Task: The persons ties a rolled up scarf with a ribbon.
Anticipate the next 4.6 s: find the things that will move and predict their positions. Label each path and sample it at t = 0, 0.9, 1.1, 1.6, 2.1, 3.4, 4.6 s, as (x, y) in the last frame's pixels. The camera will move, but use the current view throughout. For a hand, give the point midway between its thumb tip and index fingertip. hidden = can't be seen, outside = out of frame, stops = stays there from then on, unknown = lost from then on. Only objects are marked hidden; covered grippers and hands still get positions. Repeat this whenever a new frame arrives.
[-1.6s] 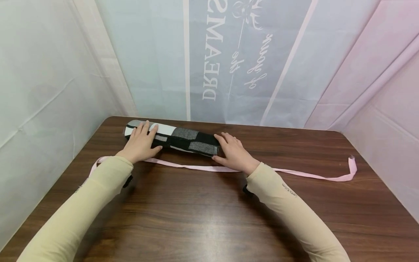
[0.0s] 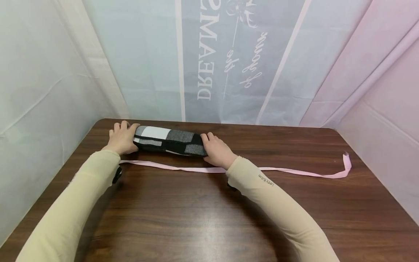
rolled plaid scarf: (168, 140) (169, 139) (172, 138) (178, 138) (187, 138) (213, 142) (230, 145)
left hand: (137, 135) (135, 134) (136, 133) (141, 133) (148, 133) (174, 135) (193, 133)
right hand: (204, 148) (208, 142) (209, 141) (216, 141) (224, 139) (251, 144) (269, 153)

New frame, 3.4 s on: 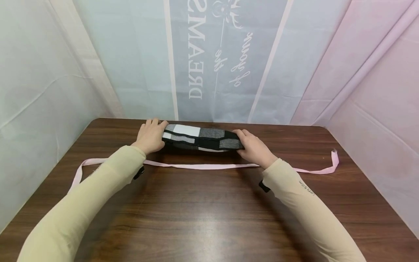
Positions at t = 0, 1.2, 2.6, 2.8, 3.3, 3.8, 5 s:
rolled plaid scarf: (201, 138) (217, 142) (218, 148) (216, 151) (213, 154) (211, 158) (209, 160)
left hand: (165, 131) (183, 130) (195, 124) (196, 123) (200, 121) (206, 121) (209, 125)
right hand: (239, 140) (255, 149) (247, 174) (242, 179) (232, 187) (223, 195) (217, 197)

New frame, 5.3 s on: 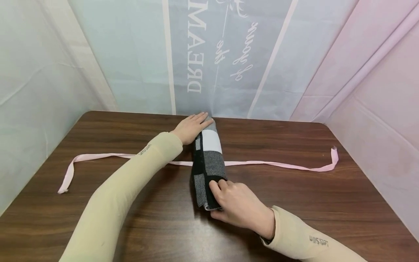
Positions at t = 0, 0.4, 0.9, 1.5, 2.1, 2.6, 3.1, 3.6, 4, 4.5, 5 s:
left hand: (207, 124) (208, 125) (208, 126) (202, 126) (181, 139) (158, 151) (148, 158) (145, 162) (140, 162) (138, 157) (144, 144)
right hand: (217, 204) (216, 206) (216, 207) (226, 208) (246, 188) (256, 177) (263, 172) (267, 166) (272, 164) (275, 160) (271, 149)

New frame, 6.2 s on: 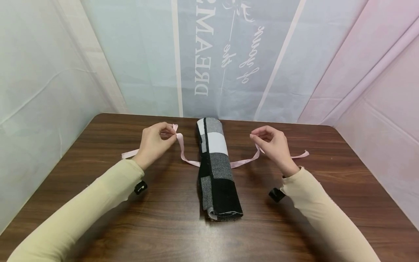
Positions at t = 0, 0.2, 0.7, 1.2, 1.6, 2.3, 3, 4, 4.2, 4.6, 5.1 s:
pink ribbon: (197, 164) (197, 164) (198, 163) (198, 164) (212, 147) (219, 147) (219, 146) (220, 145) (220, 144) (218, 146) (218, 148)
left hand: (175, 135) (180, 135) (192, 135) (204, 138) (211, 142) (217, 140) (218, 139) (219, 139) (218, 140) (212, 139) (210, 136)
right hand: (255, 134) (253, 134) (243, 136) (228, 136) (220, 136) (217, 136) (218, 133) (222, 133) (223, 132) (227, 132) (231, 132)

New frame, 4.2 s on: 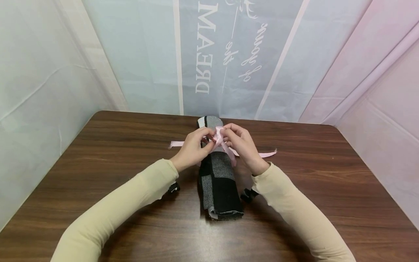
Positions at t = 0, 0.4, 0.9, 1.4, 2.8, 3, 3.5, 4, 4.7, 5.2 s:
pink ribbon: (221, 143) (219, 145) (219, 147) (219, 147) (218, 153) stops
left hand: (219, 139) (213, 138) (211, 135) (207, 132) (178, 147) (175, 146) (165, 146) (157, 149) (151, 154) (146, 155)
right hand: (224, 131) (228, 131) (233, 131) (233, 129) (251, 140) (253, 143) (260, 148) (266, 153) (273, 157) (275, 159)

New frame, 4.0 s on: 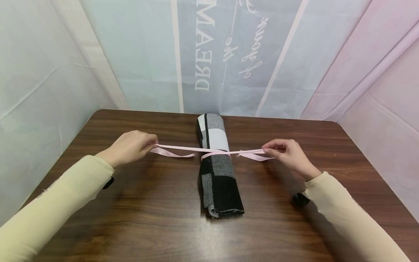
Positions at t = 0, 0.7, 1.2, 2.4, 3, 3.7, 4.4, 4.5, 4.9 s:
left hand: (157, 148) (150, 153) (146, 154) (173, 157) (181, 158) (181, 160) (183, 147) (184, 144) (188, 132)
right hand: (267, 151) (274, 155) (276, 157) (263, 147) (250, 159) (248, 162) (246, 145) (245, 143) (244, 135)

